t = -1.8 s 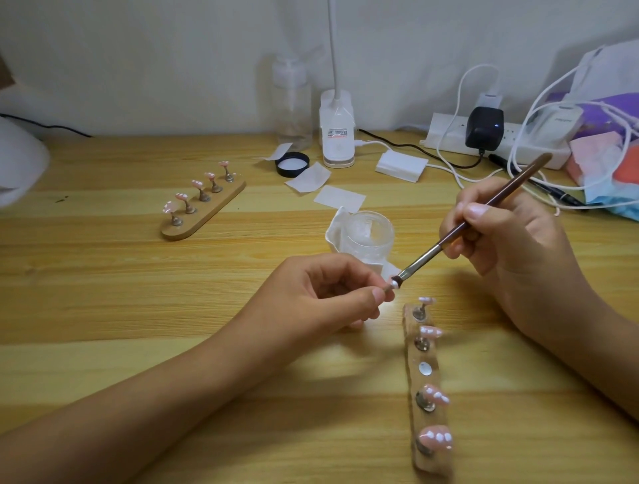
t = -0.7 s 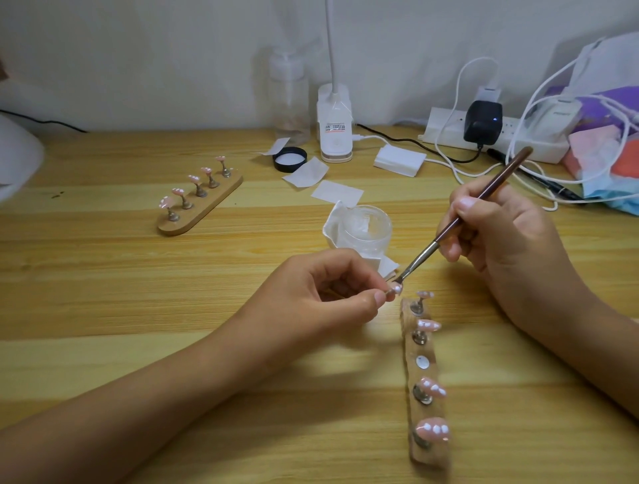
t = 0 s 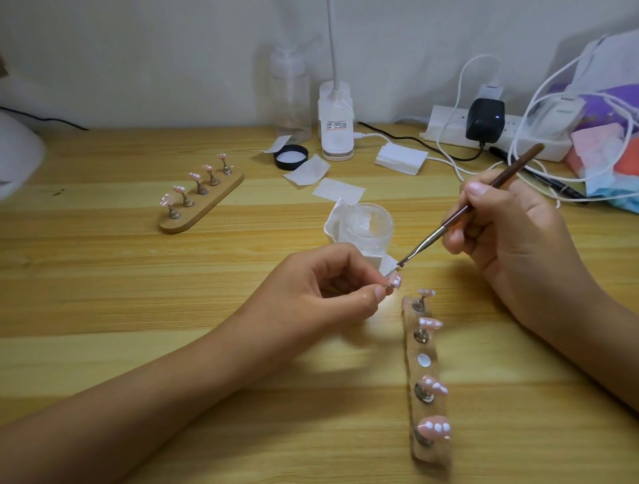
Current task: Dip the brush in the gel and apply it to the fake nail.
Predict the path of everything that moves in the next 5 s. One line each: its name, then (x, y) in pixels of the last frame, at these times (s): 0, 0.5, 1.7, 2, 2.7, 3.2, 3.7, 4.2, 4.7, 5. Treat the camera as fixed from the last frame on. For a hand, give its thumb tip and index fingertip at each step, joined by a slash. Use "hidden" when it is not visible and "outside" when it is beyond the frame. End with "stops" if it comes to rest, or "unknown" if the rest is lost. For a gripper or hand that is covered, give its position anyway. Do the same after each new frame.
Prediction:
brown-handled nail brush: (469, 206) (474, 204) (474, 210) (476, 196) (493, 202) (483, 197) (465, 209) (478, 203) (470, 208) (466, 207)
pink dotted fake nail on metal peg: (393, 282) (392, 283) (391, 284) (391, 272) (388, 269) (389, 269) (394, 277) (394, 279) (394, 284) (397, 290)
left hand: (388, 294)/(396, 294) (388, 298)/(387, 302) (385, 298)/(383, 298) (388, 292)/(384, 288) (381, 285)/(384, 286) (384, 288)/(389, 287) (388, 293)/(385, 293) (390, 298)/(387, 298) (391, 301)/(384, 302) (393, 306)/(392, 306)
right hand: (467, 191)/(465, 195) (469, 192)/(467, 193) (468, 195)/(466, 201) (472, 187)/(462, 191) (474, 196)/(467, 202) (483, 168)/(473, 194) (472, 182)/(451, 205) (484, 173)/(468, 198) (472, 185)/(455, 205) (469, 184)/(455, 204)

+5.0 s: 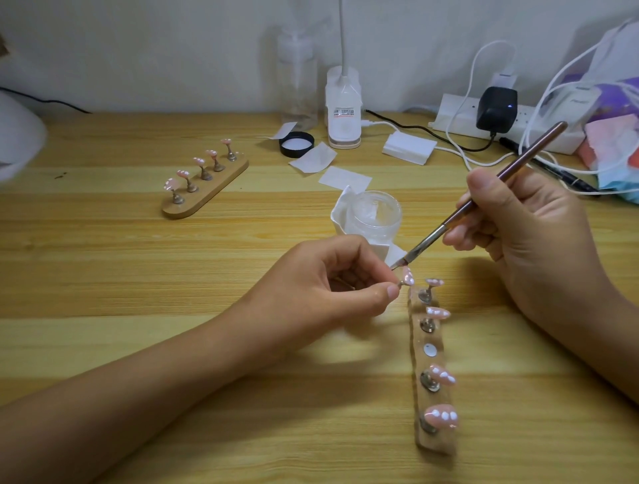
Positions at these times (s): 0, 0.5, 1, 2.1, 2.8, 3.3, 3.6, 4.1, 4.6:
brown-handled nail brush: (479, 196) (493, 187) (502, 177) (495, 178) (526, 160) (520, 184) (489, 201) (486, 211) (474, 220)
pink dotted fake nail on metal peg: (405, 278) (401, 266) (429, 303) (440, 343) stops
pink dotted fake nail on metal peg: (437, 377) (437, 377) (437, 377) (443, 379) (414, 263) (306, 185) (333, 190) (353, 196) (357, 197)
clear gel jar wrapped in tissue: (372, 219) (372, 219) (372, 219) (372, 219) (372, 219) (371, 218) (375, 220) (386, 225) (392, 228)
left hand: (402, 295)/(401, 294) (396, 281)/(408, 276) (411, 309)/(419, 302) (433, 378)/(445, 366) (407, 282)/(439, 268) (325, 192)/(341, 193) (342, 201)/(360, 201) (360, 216)/(375, 218) (361, 220)/(380, 218)
right hand: (484, 171)/(467, 193) (489, 169)/(483, 185) (495, 161)/(495, 180) (496, 154)/(490, 174) (515, 150)/(495, 152) (492, 187)/(475, 170) (467, 201)/(448, 195) (459, 209)/(432, 209) (453, 209)/(429, 222)

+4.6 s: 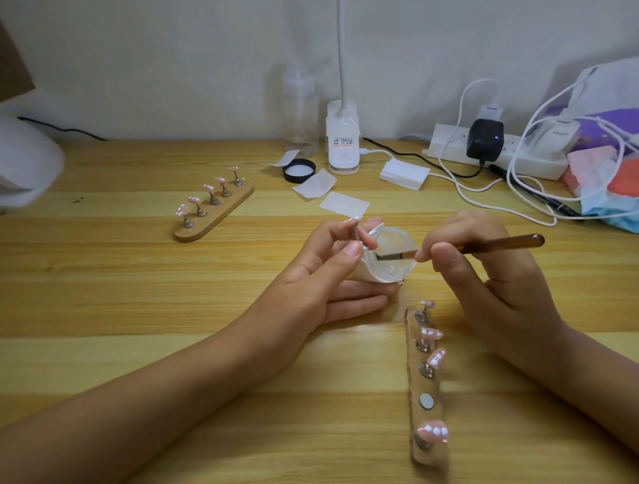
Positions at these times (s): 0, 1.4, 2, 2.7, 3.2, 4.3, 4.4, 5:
brown-handled nail brush: (460, 248) (481, 213) (463, 231) (485, 216) (469, 224) (467, 222) (464, 223) (481, 210)
pink dotted fake nail on metal peg: (354, 228) (383, 285) (385, 291) (391, 290) (390, 286) (375, 266) (374, 266) (384, 267)
clear gel jar wrapped in tissue: (387, 254) (360, 236) stops
left hand: (358, 247)/(376, 246) (388, 305)/(377, 300) (397, 315)/(382, 309) (390, 307)/(388, 300) (391, 301)/(403, 291) (387, 291)/(371, 286) (384, 292)/(370, 286) (383, 288)/(390, 270)
right hand: (441, 239)/(420, 249) (474, 205)/(483, 204) (455, 226)/(460, 219) (473, 211)/(482, 206) (458, 219)/(464, 217) (459, 219)/(452, 220) (459, 218)/(451, 220) (471, 204)/(460, 209)

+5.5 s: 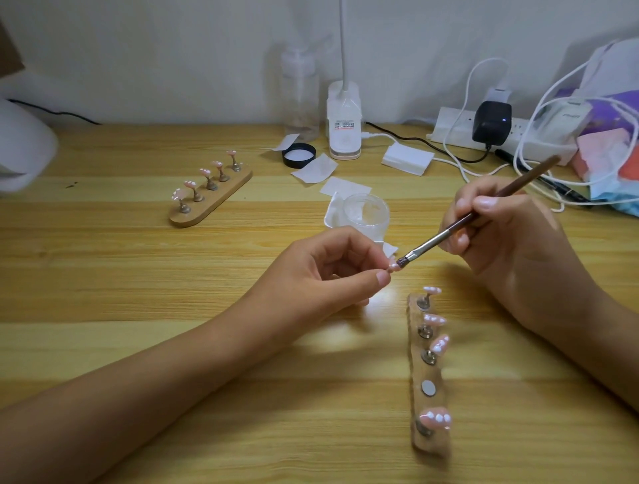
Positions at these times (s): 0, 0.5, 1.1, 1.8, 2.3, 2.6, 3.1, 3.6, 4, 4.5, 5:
brown-handled nail brush: (478, 210) (486, 207) (483, 207) (491, 202) (483, 208) (484, 207) (490, 202) (492, 198) (494, 195) (491, 195) (496, 189)
pink dotted fake nail on metal peg: (392, 267) (393, 264) (397, 273) (397, 268) (390, 260) (386, 258) (385, 253) (386, 255) (436, 349) (439, 381) (439, 383)
left hand: (390, 281)/(396, 276) (388, 281)/(390, 277) (391, 285)/(395, 277) (391, 286)/(389, 278) (389, 281)/(390, 273) (386, 279)/(384, 272) (390, 279)/(381, 271) (393, 275)/(387, 257) (436, 351)/(428, 335) (429, 373)/(425, 365) (420, 410)/(439, 403)
right hand: (467, 207)/(465, 215) (467, 204)/(467, 212) (468, 201)/(469, 208) (479, 198)/(472, 202) (467, 206)/(461, 212) (470, 206)/(461, 213) (475, 201)/(468, 205) (475, 195)/(464, 198) (479, 189)/(468, 192) (477, 187)/(468, 192) (477, 184)/(463, 180)

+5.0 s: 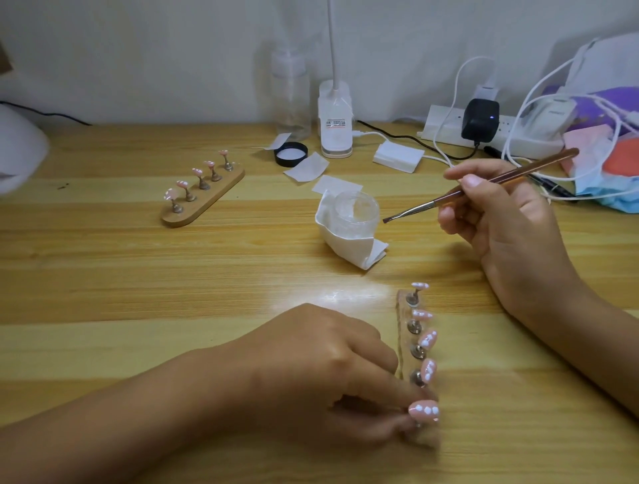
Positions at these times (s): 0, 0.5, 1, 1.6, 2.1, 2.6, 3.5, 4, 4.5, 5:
brown-handled nail brush: (480, 186) (489, 178) (458, 191) (446, 210) (445, 214) (452, 223) (485, 182) (467, 198) (460, 208) (464, 206)
large pink dotted fake nail on metal peg: (423, 412) (443, 366) (286, 193) (319, 197) (329, 200) (333, 203) (325, 202) (376, 248) stops
clear gel jar wrapped in tissue: (351, 221) (351, 221) (351, 221) (357, 217) (364, 224) (366, 226) (348, 215) stops
left hand: (409, 401)/(427, 394) (414, 351)/(441, 373) (300, 203)/(311, 199) (325, 210)/(340, 209) (335, 215)/(352, 215) (337, 218)/(352, 218) (334, 212)/(343, 212) (377, 265)/(386, 254) (381, 272)/(381, 266) (378, 272)/(378, 268)
right hand: (463, 180)/(449, 176) (475, 175)/(447, 179) (442, 196)/(437, 189) (449, 205)/(412, 207) (447, 208)/(418, 203) (448, 207)/(427, 224) (513, 166)/(474, 160) (474, 181)/(471, 187) (467, 187)/(463, 197) (469, 188)/(464, 195)

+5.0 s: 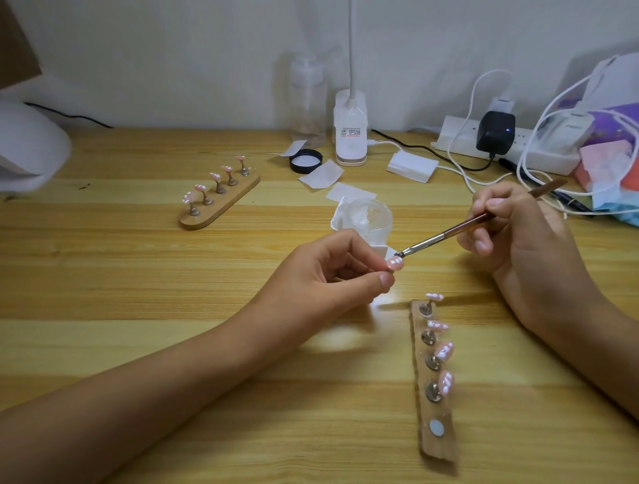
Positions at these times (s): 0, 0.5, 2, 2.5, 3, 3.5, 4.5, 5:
brown-handled nail brush: (481, 219) (479, 219) (478, 231) (480, 193) (470, 215) (491, 205) (477, 206) (487, 200)
large pink dotted fake nail on metal peg: (394, 263) (388, 258) (394, 270) (397, 264) (397, 268) (405, 273) (403, 271) (396, 258)
left hand: (395, 282)/(395, 278) (391, 279)/(387, 274) (394, 285)/(402, 281) (385, 275)/(401, 273) (384, 277)/(400, 275) (396, 282)/(410, 279) (398, 282)/(404, 277) (394, 272)/(398, 266)
right hand: (486, 201)/(482, 208) (487, 205)/(482, 210) (481, 200)/(479, 220) (483, 180)/(472, 185) (470, 200)/(460, 210) (484, 188)/(480, 200) (473, 189)/(465, 203) (487, 184)/(479, 194)

